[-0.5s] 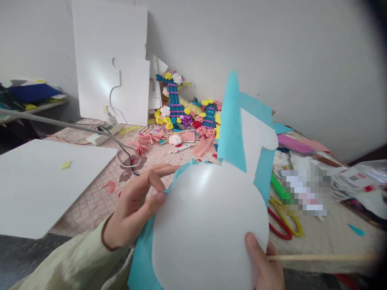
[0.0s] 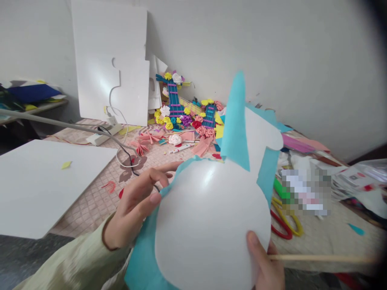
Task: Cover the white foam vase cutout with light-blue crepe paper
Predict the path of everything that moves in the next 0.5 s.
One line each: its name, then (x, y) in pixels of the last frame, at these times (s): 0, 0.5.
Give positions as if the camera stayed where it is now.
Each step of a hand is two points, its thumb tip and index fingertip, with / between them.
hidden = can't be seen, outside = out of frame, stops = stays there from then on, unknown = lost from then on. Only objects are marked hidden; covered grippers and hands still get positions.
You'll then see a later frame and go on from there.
white foam vase cutout: (212, 220) (224, 216)
light-blue crepe paper sheet: (234, 148) (246, 147)
right hand: (250, 229)/(244, 220) (254, 229)/(256, 221)

